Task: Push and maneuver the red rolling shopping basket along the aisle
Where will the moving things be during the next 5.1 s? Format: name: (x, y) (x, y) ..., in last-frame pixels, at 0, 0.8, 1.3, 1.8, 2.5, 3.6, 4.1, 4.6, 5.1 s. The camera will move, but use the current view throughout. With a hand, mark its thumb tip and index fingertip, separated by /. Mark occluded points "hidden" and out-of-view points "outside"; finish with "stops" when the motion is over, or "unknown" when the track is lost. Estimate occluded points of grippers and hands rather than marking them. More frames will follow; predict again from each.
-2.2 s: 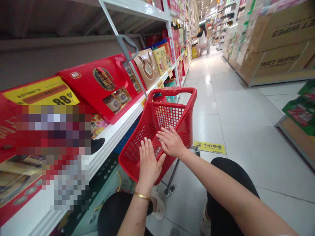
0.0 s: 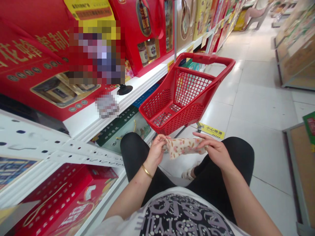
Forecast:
small floral cloth: (183, 146) (181, 147) (181, 147) (182, 149) (173, 136) hidden hidden hidden hidden
left hand: (169, 142)/(164, 139) (179, 144)/(176, 136) (173, 141)/(175, 138) (181, 154)/(180, 141) (176, 138)/(179, 135) (172, 114)/(164, 101) (177, 119)/(164, 102) unknown
right hand: (201, 146)/(198, 149) (188, 143)/(187, 138) (186, 147)/(187, 132) unknown

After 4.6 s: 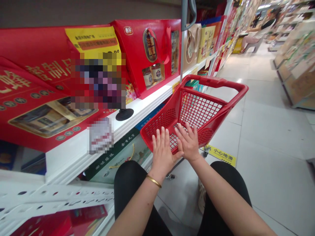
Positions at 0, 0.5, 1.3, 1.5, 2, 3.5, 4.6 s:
right hand: (179, 139)/(176, 128) (176, 143)/(172, 133) (184, 134)/(180, 127) (177, 141)/(172, 133) (182, 136)/(180, 126) (177, 143)/(172, 133) (182, 136)/(178, 128)

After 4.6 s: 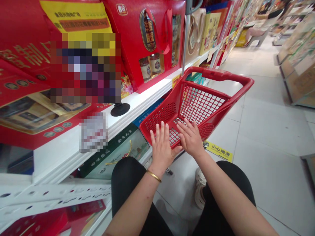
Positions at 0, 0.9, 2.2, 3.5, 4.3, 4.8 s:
left hand: (182, 145)/(167, 125) (197, 141)/(183, 117) (197, 142)/(184, 118) (196, 143)/(188, 118) unknown
right hand: (181, 134)/(177, 125) (197, 121)/(193, 113) (199, 118)/(195, 111) (194, 122)/(188, 117) (208, 112)/(209, 101) (209, 111)/(209, 101)

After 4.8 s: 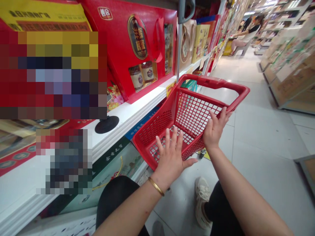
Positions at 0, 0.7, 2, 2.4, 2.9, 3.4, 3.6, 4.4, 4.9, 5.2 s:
left hand: (196, 158)/(182, 132) (196, 160)/(180, 132) (196, 160)/(179, 132) (195, 160)/(179, 132) (195, 160)/(179, 132) (196, 160)/(180, 133) (197, 160)/(179, 132) (178, 164)/(163, 131) (186, 172)/(169, 139) unknown
right hand: (207, 123)/(207, 112) (191, 137)/(195, 124) (196, 134)/(199, 121) (194, 137)/(195, 124) (188, 143)/(188, 130) (188, 144)/(187, 131) (199, 132)/(197, 120) (182, 150)/(181, 138) (186, 149)/(193, 137) (192, 142)/(197, 130)

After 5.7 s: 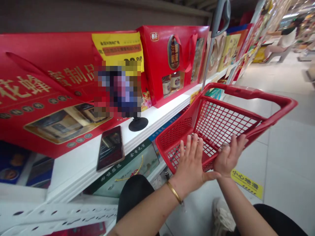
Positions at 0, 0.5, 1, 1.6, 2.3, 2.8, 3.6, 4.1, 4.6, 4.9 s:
red rolling shopping basket: (214, 131) (214, 131) (214, 131) (214, 131) (214, 131) (214, 131) (217, 130) (232, 135) (241, 140) (242, 141)
left hand: (223, 178)/(201, 139) (223, 180)/(202, 140) (223, 181)/(202, 141) (222, 180)/(201, 140) (221, 177)/(202, 141) (222, 177)/(202, 141) (224, 179)/(207, 145) (220, 184)/(205, 145) (215, 167)/(199, 138) (216, 169)/(199, 137)
right hand: (225, 148)/(233, 136) (228, 147)/(235, 135) (220, 146)/(235, 137) (228, 142)/(239, 133) (215, 152)/(217, 140) (212, 148)/(212, 135) (217, 150)/(211, 142) (221, 154)/(216, 148) (214, 157)/(209, 145) (217, 159)/(215, 145)

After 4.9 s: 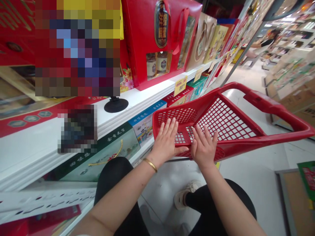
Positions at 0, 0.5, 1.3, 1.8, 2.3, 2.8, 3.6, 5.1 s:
red rolling shopping basket: (212, 125) (209, 122) (207, 118) (206, 117) (206, 113) (205, 114) (205, 114) (203, 111)
right hand: (191, 141)/(190, 129) (199, 137)/(201, 126) (188, 137)/(191, 124) (185, 135)/(183, 124) (183, 133)/(182, 123) (180, 134)/(179, 123) (199, 132)/(198, 126) (194, 127)/(192, 118)

